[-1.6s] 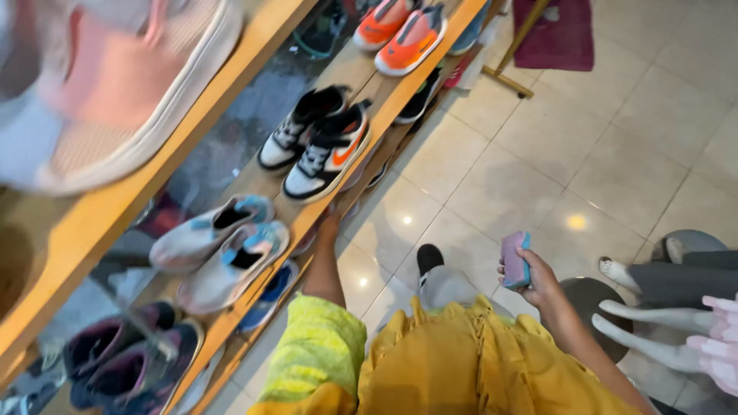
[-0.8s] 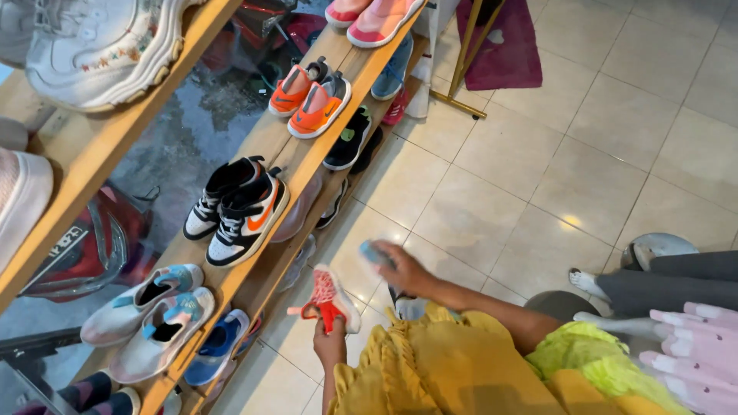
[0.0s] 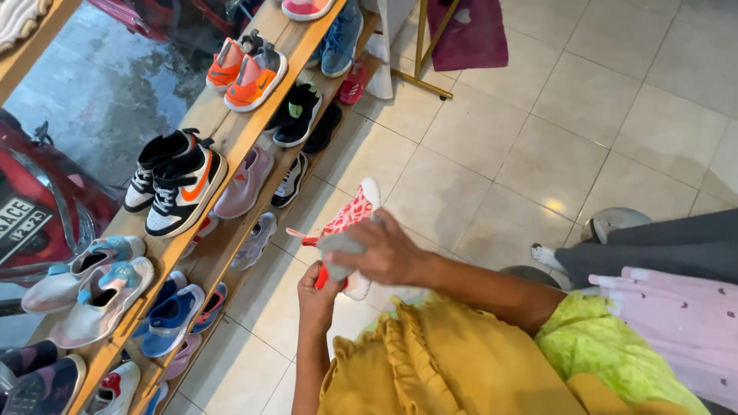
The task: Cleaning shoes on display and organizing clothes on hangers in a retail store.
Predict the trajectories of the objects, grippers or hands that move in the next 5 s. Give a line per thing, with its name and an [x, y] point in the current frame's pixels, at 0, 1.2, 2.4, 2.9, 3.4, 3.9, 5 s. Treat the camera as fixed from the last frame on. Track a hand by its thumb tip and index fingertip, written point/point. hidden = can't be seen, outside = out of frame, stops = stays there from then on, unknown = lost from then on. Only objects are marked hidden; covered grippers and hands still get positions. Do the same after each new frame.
blue and pink sponge: [340, 251] [403, 162] [418, 139] [417, 144] [386, 245] [357, 231] [322, 330]
red and pink patterned shoe: [349, 231] [405, 222] [409, 210] [412, 225] [386, 242] [382, 274] [333, 299]
left hand: [338, 278]/[339, 270] [401, 249]/[398, 248] [409, 252]/[401, 259] [381, 266]/[387, 240] [390, 265]/[366, 249] [370, 295]/[354, 274] [333, 332]/[323, 306]
right hand: [354, 250]/[334, 243] [417, 172]/[394, 161] [418, 150]/[405, 135] [425, 177]/[407, 162] [410, 246]/[377, 240] [379, 232]/[339, 235] [342, 293]/[305, 310]

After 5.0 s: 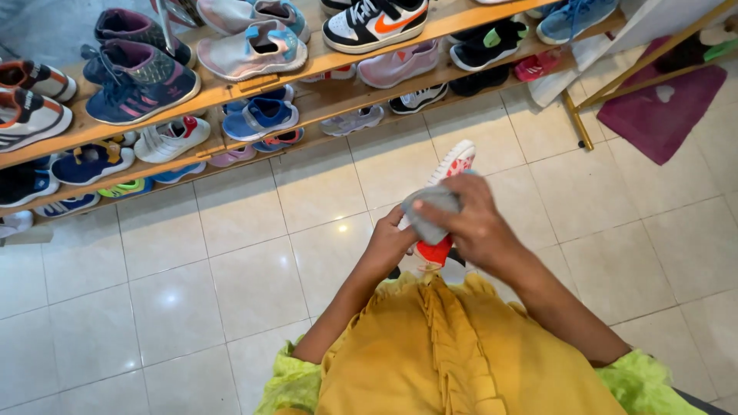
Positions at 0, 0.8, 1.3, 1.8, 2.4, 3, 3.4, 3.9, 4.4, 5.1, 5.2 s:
blue and pink sponge: [430, 212] [403, 213] [438, 138] [433, 158] [493, 120] [519, 67] [503, 121] [470, 113] [424, 213] [398, 183] [396, 225]
red and pink patterned shoe: [443, 202] [407, 168] [407, 180] [421, 182] [469, 129] [480, 134] [475, 131] [443, 170] [395, 210] [390, 229] [386, 231]
left hand: [427, 223]/[423, 202] [403, 221]/[357, 175] [400, 227]/[354, 189] [418, 222]/[388, 178] [450, 152]/[445, 144] [461, 158]/[472, 147] [451, 160]/[478, 142] [421, 189]/[452, 173] [375, 230]/[401, 219] [391, 254]/[366, 240] [396, 255]/[371, 240]
right hand: [465, 200]/[441, 184] [426, 197]/[398, 192] [440, 157]/[417, 146] [456, 148]/[433, 138] [510, 114]/[493, 90] [532, 79]/[518, 50] [517, 104]/[506, 81] [479, 131]/[465, 120] [425, 200]/[412, 202] [409, 197]/[384, 195] [408, 214]/[383, 214]

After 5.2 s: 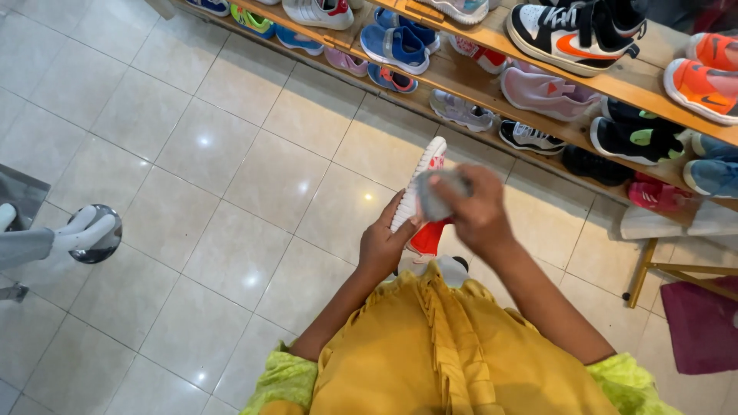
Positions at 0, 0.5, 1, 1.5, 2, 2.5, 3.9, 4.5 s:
blue and pink sponge: [438, 194] [478, 201] [503, 179] [399, 220] [405, 183] [465, 129] [504, 107] [538, 118]
red and pink patterned shoe: [423, 196] [444, 198] [455, 194] [399, 180] [394, 178] [409, 167] [458, 69] [460, 70]
red and pink patterned shoe with tag: [475, 54] [475, 54] [475, 54] [475, 54] [475, 54] [475, 54] hidden [515, 75]
left hand: [416, 219]/[404, 194] [399, 207]/[435, 214] [400, 210]/[426, 199] [360, 187]/[388, 181] [361, 182]/[388, 179] [381, 172]/[403, 174] [487, 98]/[471, 92] [485, 104]/[474, 76]
right hand: [454, 195]/[437, 174] [487, 177]/[462, 163] [490, 170]/[486, 157] [413, 215]/[419, 184] [416, 187]/[397, 177] [473, 144]/[463, 114] [493, 86]/[505, 85] [520, 117]/[537, 113]

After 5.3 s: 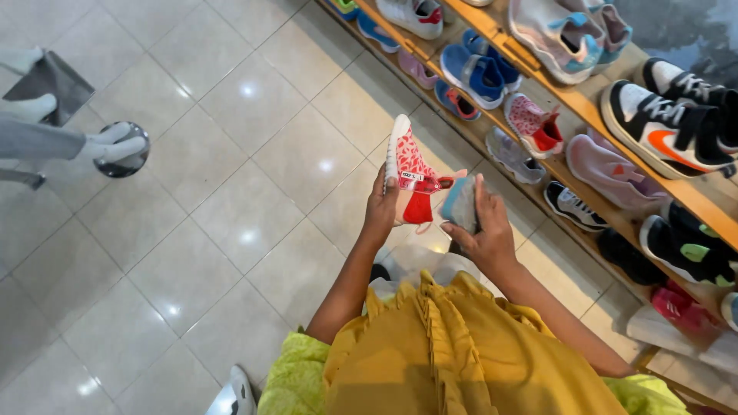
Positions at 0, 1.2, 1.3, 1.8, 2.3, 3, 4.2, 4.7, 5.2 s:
blue and pink sponge: [460, 203] [462, 169] [441, 179] [409, 275] [457, 278] [585, 317] [600, 235] [507, 223] [471, 250]
red and pink patterned shoe with tag: [412, 175] [396, 238] [395, 241] [387, 248] [422, 248] [532, 283] [531, 257] [450, 240] [452, 241]
left hand: [396, 180]/[394, 164] [356, 232]/[409, 235] [354, 232]/[407, 234] [365, 235]/[404, 235] [397, 237]/[429, 232] [496, 266]/[523, 264] [499, 280]/[486, 242] [408, 235]/[430, 231] [408, 231]/[432, 230]
right hand: [441, 230]/[469, 182] [459, 180]/[460, 151] [441, 211]/[440, 177] [421, 291]/[414, 249] [463, 303]/[457, 264] [593, 338]/[587, 298] [562, 243]/[563, 223] [497, 244]/[494, 219] [494, 245]/[487, 230]

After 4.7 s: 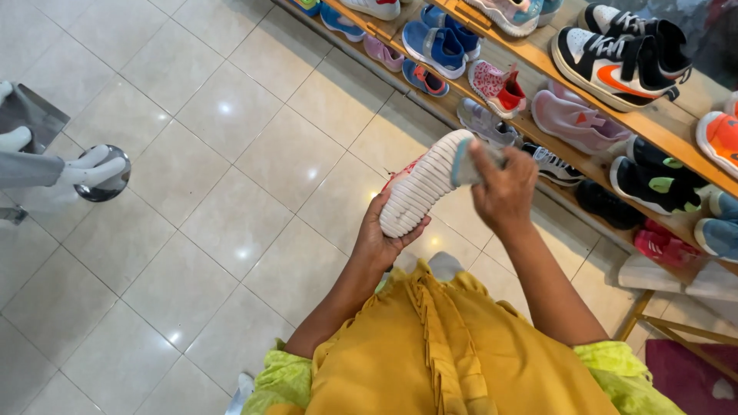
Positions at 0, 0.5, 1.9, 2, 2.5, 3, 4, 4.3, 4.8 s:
blue and pink sponge: [473, 161] [442, 189] [504, 152] [431, 187] [473, 175] [497, 163] [497, 184] [432, 213] [456, 175]
red and pink patterned shoe with tag: [422, 184] [425, 186] [432, 192] [430, 182] [433, 186] [429, 189] [437, 190] [416, 170] [411, 173]
left hand: [385, 191]/[407, 188] [384, 187]/[408, 187] [395, 187]/[415, 189] [396, 186]/[414, 187] [397, 186]/[420, 192] [411, 215]/[397, 189] [404, 211]/[409, 187] [375, 182]/[405, 180] [371, 183]/[395, 180]
right hand: [468, 186]/[460, 157] [463, 184]/[453, 166] [501, 172]/[502, 137] [457, 187]/[445, 164] [483, 182]/[478, 158] [493, 183]/[487, 157] [480, 188]/[483, 164] [434, 224]/[428, 202] [449, 204]/[458, 170]

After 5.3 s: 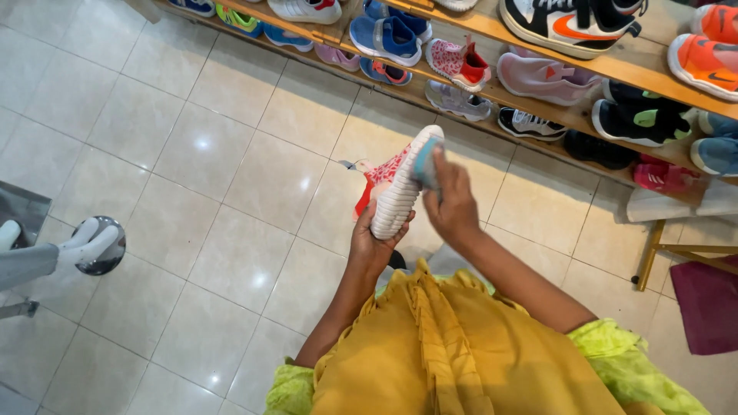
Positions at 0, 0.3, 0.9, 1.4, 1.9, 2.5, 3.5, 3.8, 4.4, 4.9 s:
blue and pink sponge: [428, 163] [433, 200] [485, 181] [523, 143] [571, 101] [534, 91] [546, 89] [549, 88] [525, 131] [515, 146]
red and pink patterned shoe: [459, 65] [459, 65] [459, 65] [459, 65] [461, 56] [452, 65] [444, 55] [456, 56] stops
red and pink patterned shoe with tag: [399, 182] [384, 177] [451, 198] [488, 129] [532, 97] [502, 91] hidden hidden hidden [483, 17]
pale pink slip-on shoe: [544, 78] [544, 78] [544, 78] [544, 78] hidden hidden hidden [517, 67] [524, 95] [458, 156]
left hand: [366, 200]/[390, 193] [376, 203]/[380, 193] [424, 188]/[431, 182] [470, 141]/[447, 139] [492, 90]/[483, 69] [469, 97]/[466, 91] [470, 81]/[464, 65] [477, 127]/[463, 105] [480, 176]/[468, 174] [442, 163]/[459, 167]
right hand: [427, 201]/[431, 162] [420, 222]/[420, 198] [485, 194]/[459, 192] [503, 158]/[504, 142] [547, 117]/[569, 103] [511, 97]/[516, 98] [517, 71]/[521, 65] [547, 90]/[552, 76] [523, 134]/[530, 128] [495, 174]/[498, 154]

